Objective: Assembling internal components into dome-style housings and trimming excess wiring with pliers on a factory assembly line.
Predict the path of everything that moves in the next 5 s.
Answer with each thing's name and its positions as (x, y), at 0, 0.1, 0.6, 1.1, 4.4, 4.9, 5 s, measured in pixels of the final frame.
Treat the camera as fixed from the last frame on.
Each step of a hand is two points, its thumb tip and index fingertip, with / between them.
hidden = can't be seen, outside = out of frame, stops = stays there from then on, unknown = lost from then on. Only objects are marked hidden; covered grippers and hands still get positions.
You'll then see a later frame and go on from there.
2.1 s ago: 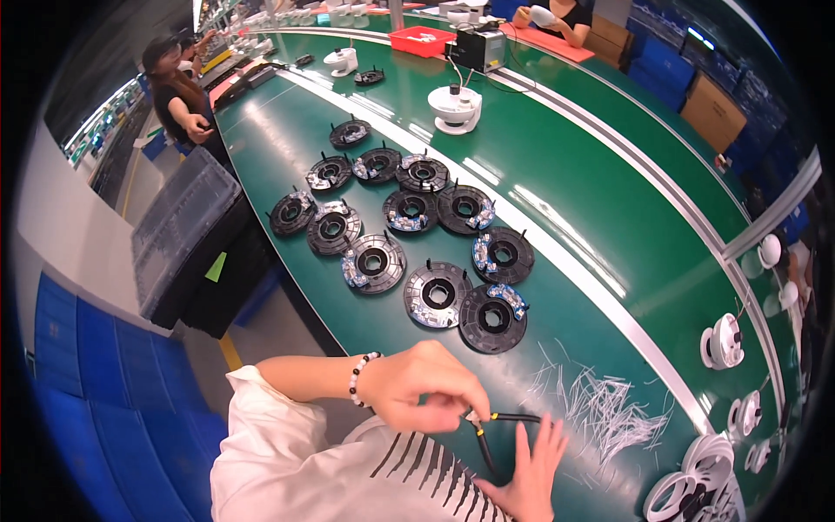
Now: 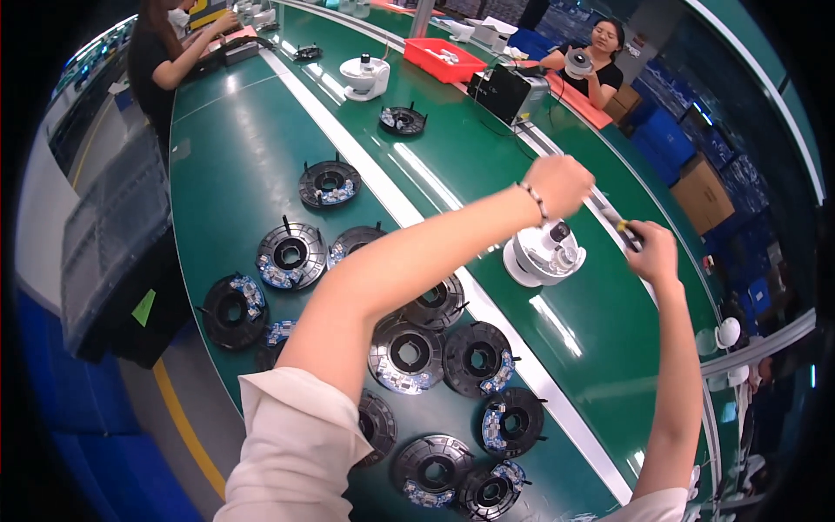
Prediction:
black and yellow pliers: (621, 227) (674, 219) (613, 165) (256, 83) hidden hidden hidden
white dome camera body: (364, 77) (364, 77) (364, 77) (364, 77) (247, 140) (234, 94) (231, 81)
left hand: (581, 201)/(574, 200) (618, 282)/(612, 273) (536, 179)/(514, 224) (248, 99)/(245, 100) (239, 158)/(237, 145) (234, 119)/(213, 96) (259, 128)/(244, 101)
right hand: (633, 245)/(631, 224) (672, 233)/(675, 220) (633, 250)/(596, 196) (693, 373)/(696, 336) unknown

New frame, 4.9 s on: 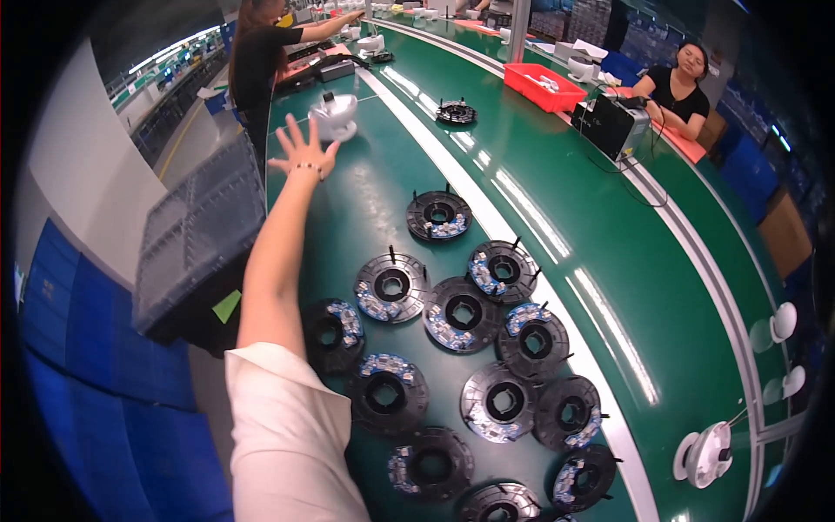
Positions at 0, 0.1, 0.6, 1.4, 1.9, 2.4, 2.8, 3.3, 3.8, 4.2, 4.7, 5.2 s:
white dome camera body: (334, 116) (330, 103) (309, 89) (309, 89) (309, 89) (309, 89) (309, 89) hidden hidden hidden hidden hidden
left hand: (336, 142)/(312, 118) (363, 153)/(346, 124) (352, 491)/(340, 462) outside outside (530, 519)/(583, 506) outside outside outside outside outside outside

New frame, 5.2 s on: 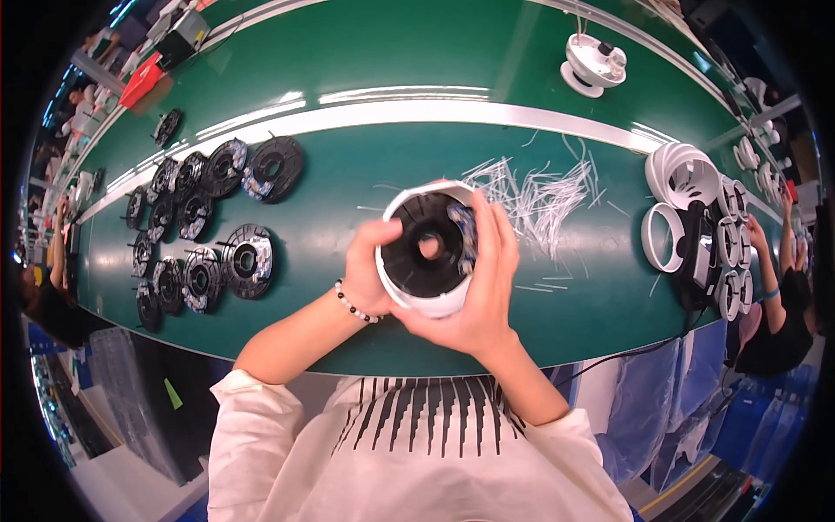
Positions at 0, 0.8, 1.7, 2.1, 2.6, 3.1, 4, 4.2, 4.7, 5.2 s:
black disc with circuit board: (429, 245) (518, 57) stops
white housing ring: (429, 249) (519, 57) stops
black disc with circuit board: (274, 168) (274, 168) (321, 186) (335, 200) (406, 242) (413, 254) (425, 195) (395, 92) (448, 63) (448, 63)
white housing ring: (663, 238) (663, 232) (431, 301) (429, 297) (424, 240) (419, 254) (427, 194) (396, 94) (449, 66) (449, 66)
black disc with circuit board: (167, 127) (167, 127) (167, 127) (167, 127) (167, 127) (167, 127) (167, 127) (167, 127) (167, 127) (240, 103)
left hand: (394, 215)/(451, 193) (325, 40)/(313, 44) (315, 173)/(305, 155) (330, 190)/(320, 165) (367, 221)/(412, 208) (373, 201)/(421, 199) (400, 148)/(436, 152) (365, 65)/(393, 65) (344, 40)/(323, 40) (288, 85)/(272, 80)
right hand: (406, 298)/(486, 206) (657, 229)/(659, 228) (423, 344)/(428, 249) (418, 344)/(429, 245) (392, 295)/(481, 183) (391, 314)/(464, 192) (426, 265)/(503, 163) (633, 145)/(645, 139) (687, 154)/(695, 160) (478, 353)/(461, 336)

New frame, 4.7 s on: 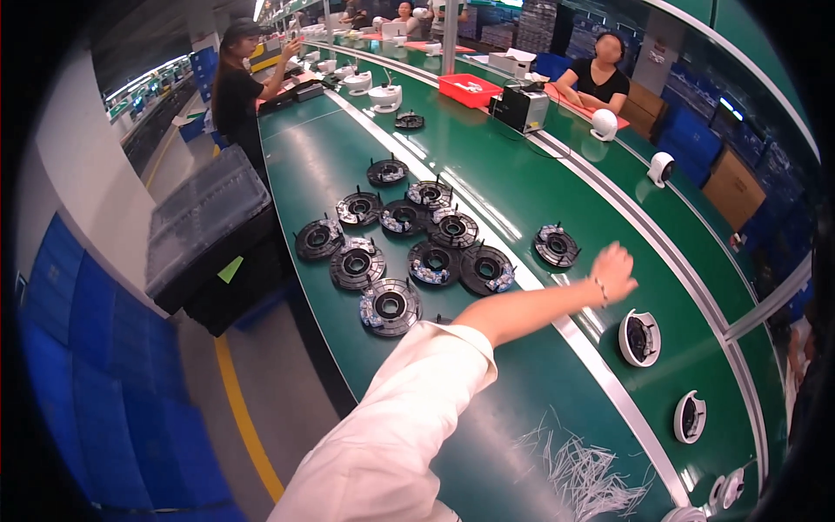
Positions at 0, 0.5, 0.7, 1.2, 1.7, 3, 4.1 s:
black disc with circuit board: (556, 245) (561, 265) (574, 284) (571, 415) (543, 475) (562, 495) (614, 318)
white housing ring: hidden (548, 506) (530, 504) (544, 502) (563, 501) (548, 490) (608, 315)
left hand: (633, 283)/(625, 265) (573, 256)/(566, 235) (572, 269)/(567, 259) (555, 373)/(572, 377) (501, 500)/(544, 464) (554, 417)/(571, 466) (608, 286)/(615, 300)
right hand: outside outside outside/(491, 521) (492, 505)/(578, 490) (517, 520)/(603, 502) (494, 507)/(596, 472) (692, 498)/(695, 509)

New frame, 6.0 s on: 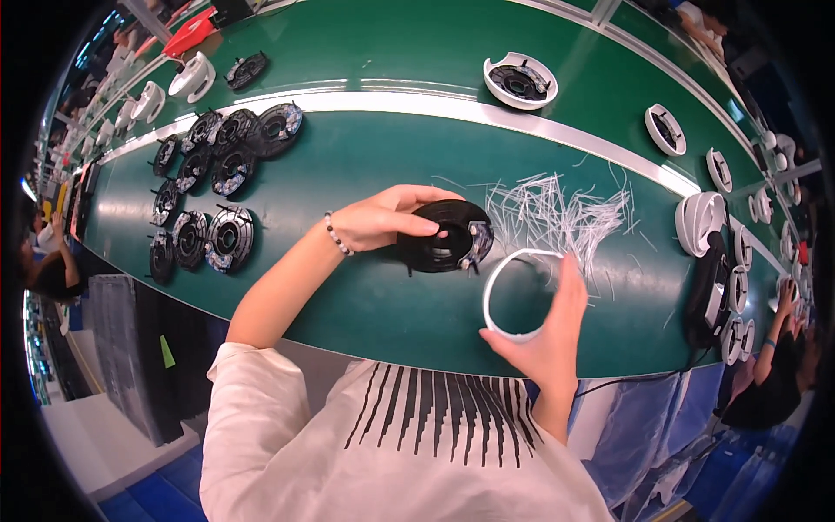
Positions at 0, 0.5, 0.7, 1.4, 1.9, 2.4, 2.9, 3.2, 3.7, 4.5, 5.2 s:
black disc with circuit board: (445, 236) (488, 262) (491, 264) (504, 265) (519, 239) (538, 250) (506, 64) (536, 63) stops
white housing ring: (526, 295) (502, 268) (504, 263) (498, 265) (514, 238) (538, 226) (505, 67) (536, 67) stops
black disc with circuit board: (247, 70) (247, 70) (247, 70) (247, 70) (247, 70) (247, 70) (247, 70) (247, 70) (334, 52) (477, 145) (520, 211)
white housing ring: hidden hidden hidden hidden hidden hidden (702, 213) (699, 227) (502, 276) (502, 279) (527, 244)
left hand: (442, 221)/(463, 210) (462, 192)/(502, 225) (456, 196)/(504, 227) (430, 176)/(509, 217) (474, 185)/(513, 196) (481, 164)/(515, 207) (465, 55)/(470, 69) (487, 46)/(471, 48) (369, 52)/(352, 43) (430, 141)/(430, 125) (477, 178)/(512, 192)
right hand: (496, 331)/(569, 258) (458, 308)/(560, 227) (463, 303)/(559, 224) (459, 319)/(526, 207) (459, 272)/(553, 209) (537, 254)/(565, 217) (696, 187)/(706, 197) (717, 208)/(716, 219) (519, 331)/(520, 326) (468, 316)/(551, 240) (495, 303)/(575, 203)

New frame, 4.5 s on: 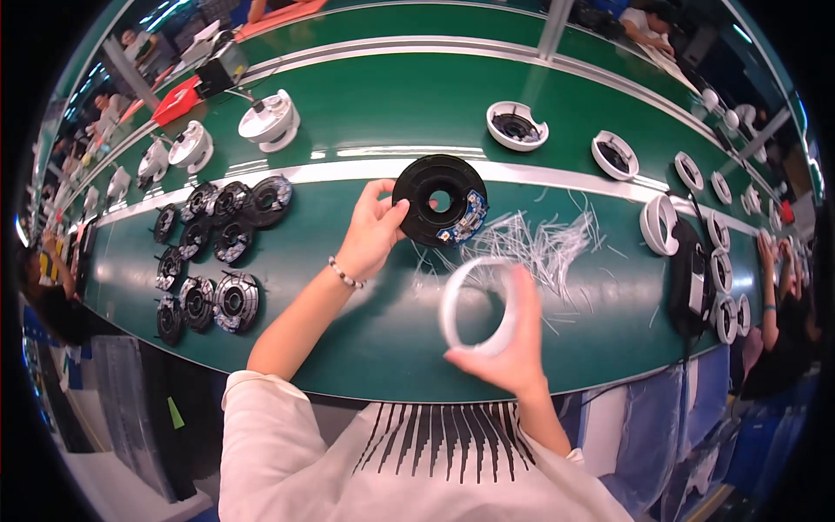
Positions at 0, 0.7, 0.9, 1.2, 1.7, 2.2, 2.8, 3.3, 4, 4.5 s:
black disc with circuit board: (440, 200) (481, 251) (487, 248) (496, 248) (493, 248) (495, 252) (516, 126) (504, 115) stops
white housing ring: (481, 308) (496, 274) (525, 249) (504, 253) (497, 249) (496, 253) (516, 129) (505, 118) stops
black disc with circuit board: (269, 201) (269, 201) (269, 201) (269, 201) (269, 201) (269, 201) (269, 201) (269, 201) (302, 196) (344, 223)
white housing ring: (659, 224) (659, 224) (659, 224) (659, 224) (659, 224) (659, 224) (659, 224) (661, 226) (424, 350) (403, 340)
left hand: (409, 202)/(408, 188) (454, 230)/(486, 238) (465, 249)/(495, 240) (446, 211)/(499, 233) (433, 208)/(496, 229) (460, 246)/(494, 244) (467, 106)/(481, 114) (456, 126)/(449, 121) (302, 192)/(296, 164) (321, 195)/(330, 192)
right hand: (461, 352)/(525, 273) (482, 334)/(541, 236) (502, 297)/(557, 233) (465, 307)/(548, 230) (448, 309)/(530, 227) (455, 309)/(527, 228) (610, 224)/(636, 203) (669, 215)/(675, 217) (451, 388)/(463, 360) (401, 384)/(400, 300)

